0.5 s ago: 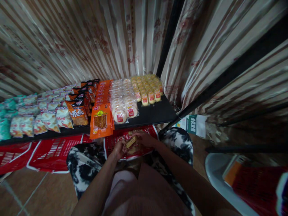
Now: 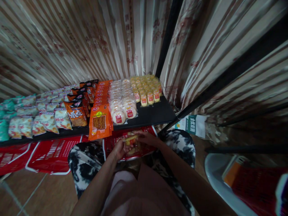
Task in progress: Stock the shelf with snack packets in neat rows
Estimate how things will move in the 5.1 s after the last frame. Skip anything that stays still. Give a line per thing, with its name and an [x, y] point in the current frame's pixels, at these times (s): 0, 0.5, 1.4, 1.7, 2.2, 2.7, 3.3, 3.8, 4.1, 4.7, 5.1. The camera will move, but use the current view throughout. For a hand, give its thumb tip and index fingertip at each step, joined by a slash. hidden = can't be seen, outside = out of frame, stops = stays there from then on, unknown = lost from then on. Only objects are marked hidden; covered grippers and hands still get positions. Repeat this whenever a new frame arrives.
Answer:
small yellow cake packet with red label: [130, 140] [132, 139] [141, 145] [142, 135] [144, 118] [144, 104] [140, 100] [140, 100] stops
left hand: [126, 138]/[131, 139] [126, 137]/[132, 140] [140, 145]/[138, 147] [141, 138]/[141, 139] [141, 124]/[140, 119] [143, 122]/[145, 114] [143, 118]/[143, 109] [144, 118]/[143, 109] [145, 117]/[142, 109] [146, 115]/[143, 107] [146, 114]/[143, 106]
right hand: [137, 139]/[133, 135] [136, 138]/[134, 137] [141, 139]/[137, 136] [144, 136]/[140, 132] [145, 122]/[143, 118] [144, 108]/[146, 104] [142, 106]/[142, 103] [143, 105]/[141, 102] [144, 106]/[141, 105] [146, 106]/[142, 103] [148, 106]/[143, 102]

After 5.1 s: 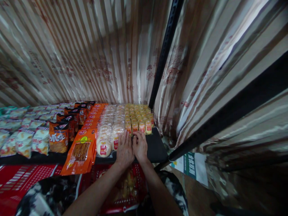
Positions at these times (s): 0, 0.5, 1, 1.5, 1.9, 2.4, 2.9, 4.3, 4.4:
left hand: [134, 146]/[132, 137] [134, 146]/[133, 137] [135, 148]/[134, 137] [134, 148]/[135, 139] [134, 148]/[135, 140] [133, 145]/[137, 139] [131, 115]/[132, 109] [134, 112]/[134, 108] [134, 112]/[133, 107]
right hand: [137, 137]/[133, 133] [137, 138]/[134, 130] [136, 138]/[133, 131] [141, 137]/[142, 128] [141, 138]/[141, 129] [142, 135]/[140, 127] [137, 112]/[138, 106] [134, 108]/[136, 104] unknown

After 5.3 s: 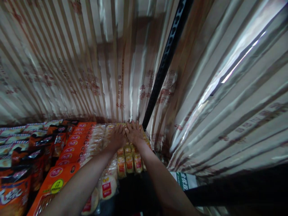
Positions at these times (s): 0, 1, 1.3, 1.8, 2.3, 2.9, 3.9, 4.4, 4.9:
left hand: [125, 136]/[125, 129] [128, 139]/[128, 131] [131, 142]/[130, 133] [131, 147]/[130, 137] [134, 145]/[132, 137] [143, 174]/[145, 160] [141, 178]/[145, 162] [141, 180]/[143, 163] [139, 191]/[138, 170]
right hand: [127, 129]/[128, 124] [131, 133]/[132, 127] [133, 134]/[134, 128] [132, 138]/[134, 132] [143, 143]/[145, 135] [147, 156]/[148, 145] [145, 158]/[147, 149] stops

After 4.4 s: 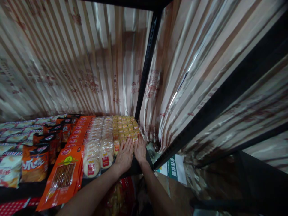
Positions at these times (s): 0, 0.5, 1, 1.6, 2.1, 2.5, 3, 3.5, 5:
left hand: [132, 155]/[134, 143] [131, 162]/[131, 147] [130, 167]/[128, 154] [126, 155]/[126, 143] [128, 156]/[126, 144] [126, 157]/[126, 144] [127, 157]/[126, 145] [126, 172]/[129, 159] [94, 187]/[98, 172]
right hand: [137, 141]/[139, 135] [137, 141]/[139, 135] [136, 151]/[139, 143] [133, 155]/[136, 146] [132, 155]/[135, 146] [131, 155]/[135, 147] [131, 155]/[135, 146] [131, 156]/[136, 146] [104, 173]/[104, 162]

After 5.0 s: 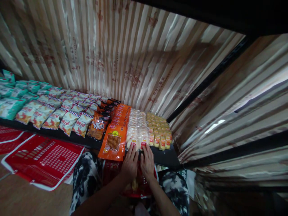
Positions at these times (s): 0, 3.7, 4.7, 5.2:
small yellow cake packet with red label: hidden hidden [144, 176] [149, 172]
left hand: [136, 161]/[139, 152] [131, 176]/[134, 174] [144, 168]/[141, 170] unknown
right hand: [143, 155]/[143, 146] [136, 173]/[133, 171] [144, 172]/[143, 170] [153, 174]/[152, 171]

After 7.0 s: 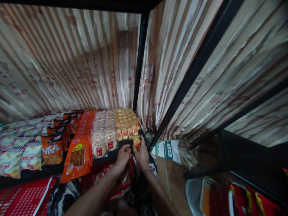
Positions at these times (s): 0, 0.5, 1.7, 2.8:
small yellow cake packet with red label: [137, 143] [137, 138] [140, 132] [141, 128]
left hand: [132, 148]/[131, 146] [136, 138]/[136, 137] [138, 133]/[138, 130] [139, 127]/[140, 124]

